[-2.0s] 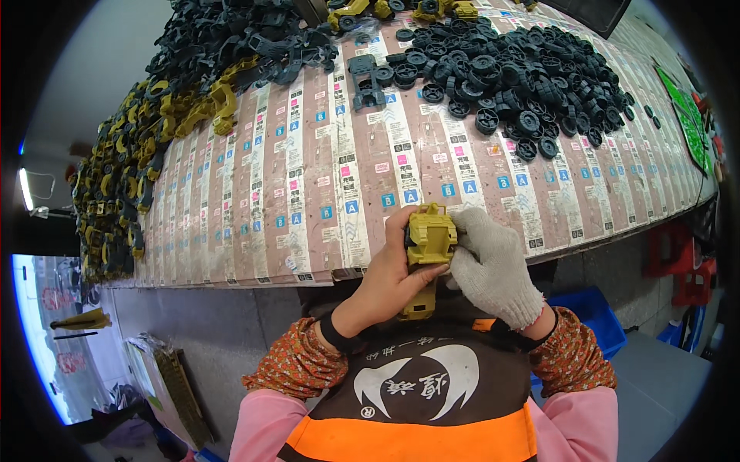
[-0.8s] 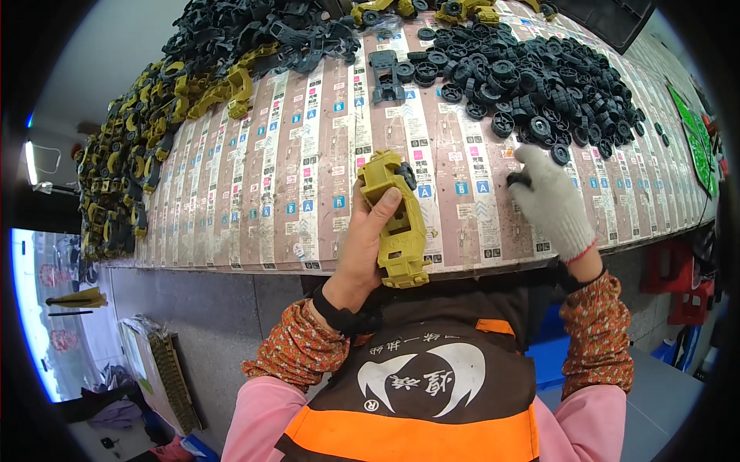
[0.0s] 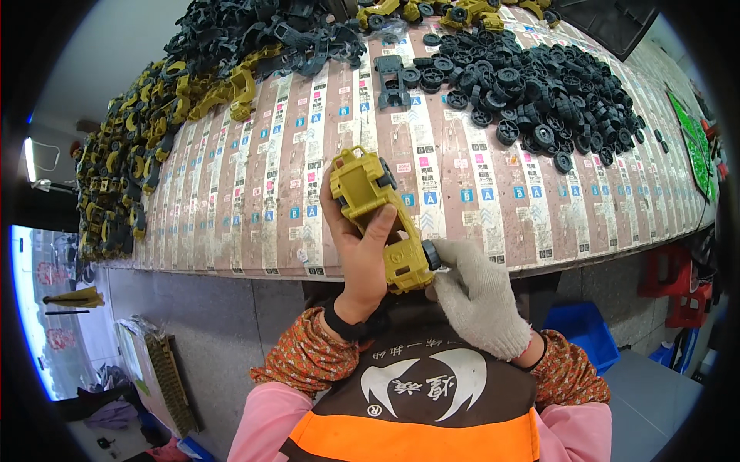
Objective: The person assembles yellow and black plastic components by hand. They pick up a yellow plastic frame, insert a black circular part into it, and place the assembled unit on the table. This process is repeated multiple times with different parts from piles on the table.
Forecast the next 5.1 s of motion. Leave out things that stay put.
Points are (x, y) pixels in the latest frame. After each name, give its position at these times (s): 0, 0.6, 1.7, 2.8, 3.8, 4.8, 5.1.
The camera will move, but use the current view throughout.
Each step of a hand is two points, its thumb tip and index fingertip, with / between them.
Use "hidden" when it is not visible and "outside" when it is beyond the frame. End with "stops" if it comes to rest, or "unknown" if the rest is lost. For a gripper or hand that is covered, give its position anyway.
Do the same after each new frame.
yellow plastic toy car frame: (380, 222) (389, 188) hidden hidden hidden hidden hidden
yellow plastic toy car frame: (261, 55) (261, 55) (261, 55) (261, 55) (270, 56) (271, 65) (271, 68)
yellow plastic toy car frame: hidden (178, 97) (193, 105) (263, 160) stops
yellow plastic toy car frame: hidden hidden hidden (198, 107) (260, 129) stops
left hand: (393, 207)/(340, 167) (407, 201)/(344, 149) (236, 81)/(221, 81) (179, 91)/(183, 90) (272, 69)/(266, 58) (255, 34)/(250, 33) (263, 91)/(253, 77)
right hand: (444, 277)/(437, 250) (403, 254)/(422, 204) (429, 238)/(416, 205) (439, 229)/(423, 204) (448, 232)/(432, 208) (443, 225)/(420, 199) (446, 230)/(423, 200)

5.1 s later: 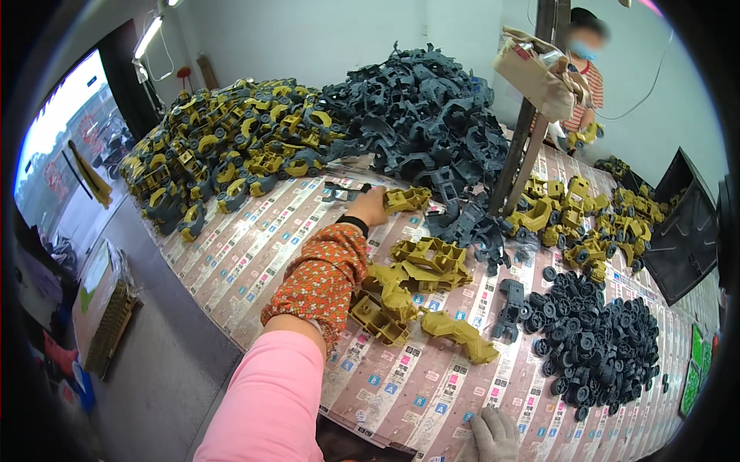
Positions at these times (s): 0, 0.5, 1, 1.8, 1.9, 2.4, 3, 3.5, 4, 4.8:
yellow plastic toy car frame: (406, 200) (346, 128) (331, 318) (377, 425) (383, 422) (382, 424) (386, 425) (413, 428) (431, 445) (435, 452)
dark grey plastic car shell: (509, 310) (509, 310) (509, 310) (509, 310) (509, 310) (511, 288) hidden hidden hidden hidden
black plastic wheel: hidden hidden hidden hidden hidden hidden (507, 323) (487, 426) (479, 435) (456, 416)
left hand: (387, 217)/(384, 194) (358, 158)/(346, 155) (328, 365)/(359, 314) (381, 444)/(398, 414) (386, 439)/(402, 412) (387, 433)/(402, 409) (389, 432)/(407, 414) (419, 425)/(436, 410) (454, 454)/(452, 420) outside/(457, 430)
right hand: (480, 440)/(478, 417) (475, 438)/(477, 415) (486, 434)/(487, 420) (506, 355)/(516, 351) (512, 337)/(521, 333) (517, 282)/(522, 279) (506, 325)/(513, 312) (488, 434)/(485, 415) (476, 443)/(480, 428) outside/(473, 455)

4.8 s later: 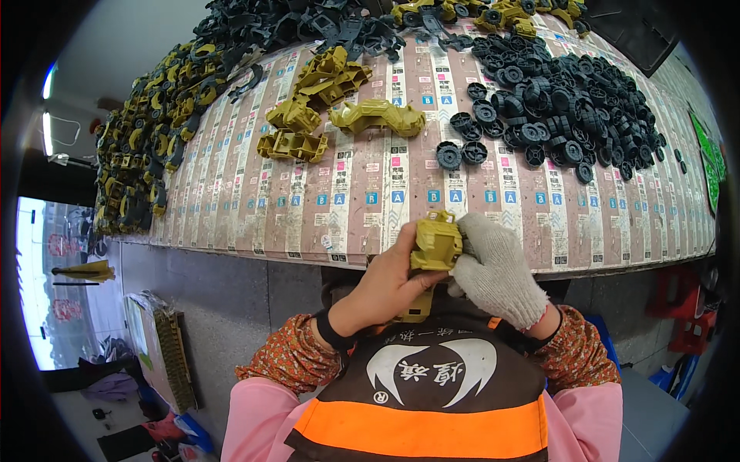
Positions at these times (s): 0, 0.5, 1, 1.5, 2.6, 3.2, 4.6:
yellow plastic toy car frame: (428, 260) (376, 230) (378, 227) (375, 223) (431, 251) (436, 240) (394, 244)
black plastic wheel: (409, 196) (382, 187) (383, 183) (378, 180) (442, 211) hidden hidden
black plastic wheel: (449, 155) (443, 151) (426, 254) (428, 257) hidden hidden hidden
black plastic wheel: hidden hidden (534, 154) (534, 154) (534, 154) (534, 154) (513, 173)
left hand: (442, 271)/(428, 219) (376, 212)/(376, 196) (388, 216)/(375, 194) (387, 216)/(363, 191) (437, 264)/(414, 220) (368, 219)/(392, 177) (391, 216)/(402, 206)
right hand: (460, 253)/(460, 243) (456, 161)/(444, 134) (433, 261)/(421, 235) (441, 258)/(427, 246) (444, 280)/(432, 257) (489, 219)/(479, 209) (526, 190)/(520, 160)

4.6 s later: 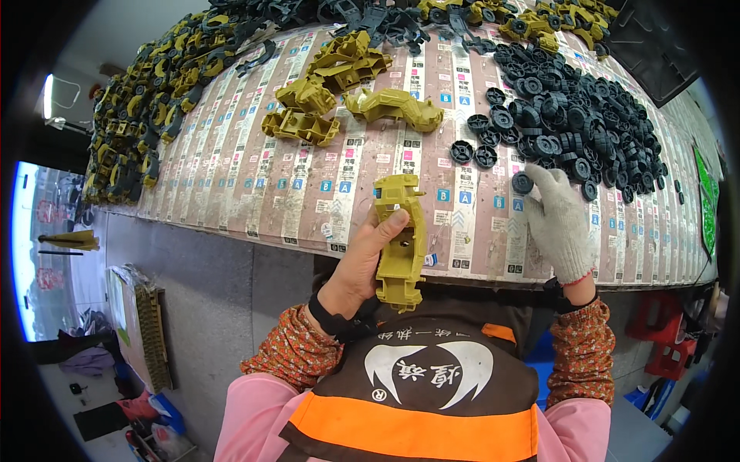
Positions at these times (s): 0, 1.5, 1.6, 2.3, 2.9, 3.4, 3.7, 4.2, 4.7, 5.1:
yellow plastic toy car frame: (399, 240) (431, 254) (432, 254) (392, 232) (385, 224) (388, 224) (406, 224) (459, 104) hidden hidden
yellow plastic toy car frame: (393, 106) (393, 106) (393, 106) (393, 106) (393, 106) (393, 106) (393, 106) (393, 106) (393, 106) (406, 119)
black plastic wheel: hidden (414, 222) (414, 222) hidden hidden hidden (371, 192) (441, 66) hidden hidden
black plastic wheel: (523, 182) hidden hidden (410, 182) (388, 167) (397, 174) (421, 178) hidden hidden hidden
black plastic wheel: (461, 151) (461, 151) (461, 151) (461, 148) (431, 241) hidden hidden hidden hidden hidden
left hand: (400, 211)/(410, 202) (450, 256)/(419, 195) (451, 259)/(420, 195) (395, 204)/(395, 188) (376, 189)/(388, 184) (405, 210)/(365, 169) (435, 238)/(366, 167) (379, 169)/(340, 128) (351, 150)/(348, 122) (396, 115)/(407, 93)
right hand: (533, 201)/(532, 170) (465, 242)/(462, 211) (464, 245)/(462, 212) (471, 152)/(474, 140) (438, 249)/(436, 223) (440, 276)/(431, 245) (442, 282)/(432, 243) (466, 143)/(465, 148) (492, 18)/(492, 19) (505, 144)/(501, 135)

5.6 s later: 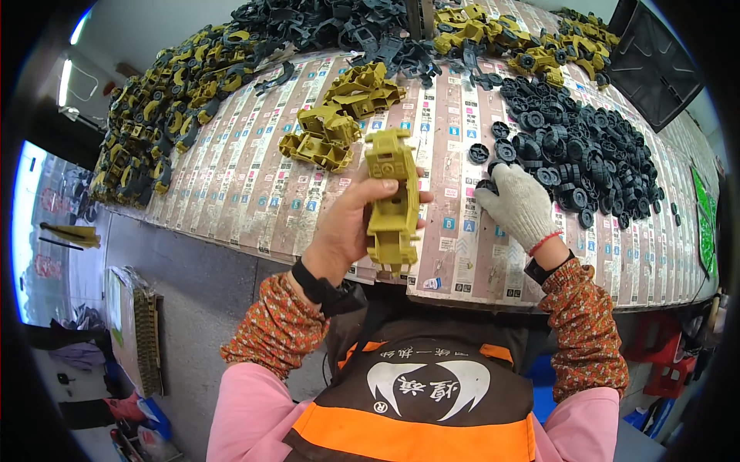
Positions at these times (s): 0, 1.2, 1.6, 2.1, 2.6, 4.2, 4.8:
yellow plastic toy car frame: (392, 200) (433, 277) (410, 264) (385, 248) (392, 238) (401, 231) (413, 257)
black plastic wheel: (487, 188) hidden (429, 219) (389, 198) (397, 188) hidden hidden
black plastic wheel: (479, 152) (479, 152) (478, 152) (445, 199) (434, 263) hidden hidden
black plastic wheel: hidden hidden hidden (492, 172) (492, 172) (492, 172) (461, 219)
left hand: (392, 178)/(411, 162) (452, 280)/(435, 230) (419, 233)/(413, 211) (373, 211)/(394, 212) (395, 211)/(383, 192) (389, 199)/(404, 191) (421, 233)/(418, 209)
right hand: (485, 191)/(501, 184) (464, 268)/(462, 241) (484, 149)/(486, 143) (447, 198)/(452, 192) (443, 276)/(437, 251) (493, 197)/(498, 184) (464, 226)/(463, 212)

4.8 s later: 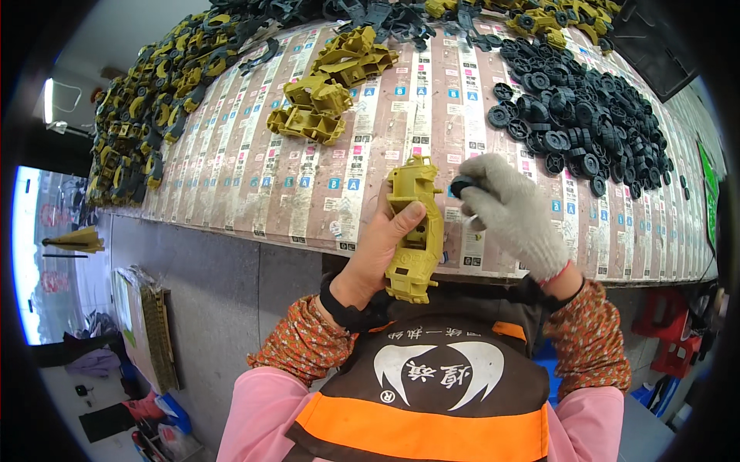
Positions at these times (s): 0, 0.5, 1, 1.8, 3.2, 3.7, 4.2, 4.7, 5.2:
yellow plastic toy car frame: (414, 231) (436, 239) (432, 240) (435, 242) (425, 228) (419, 221) (419, 228) (450, 114) hidden
black plastic wheel: hidden (417, 208) (414, 211) (417, 213) hidden hidden hidden (418, 89) hidden
black plastic wheel: (464, 187) (470, 202) (464, 204) hidden (440, 185) (429, 175) hidden hidden hidden
black plastic wheel: (555, 163) (555, 163) (555, 163) (555, 163) (504, 210) (468, 256) hidden hidden hidden
left hand: (421, 205)/(417, 179) (456, 232)/(425, 178) (449, 231)/(420, 181) (452, 246)/(427, 184) (426, 199)/(423, 184) (422, 196)/(407, 174) (446, 231)/(371, 175) (404, 167)/(354, 119) (316, 133)/(306, 98)
right hand: (468, 194)/(465, 179) (470, 214)/(467, 190) (469, 218)/(464, 196) (470, 231)/(467, 203) (510, 211)/(514, 193) (467, 269)/(469, 249) (461, 290)/(460, 257) (463, 156)/(469, 148) (456, 5)/(470, 6)

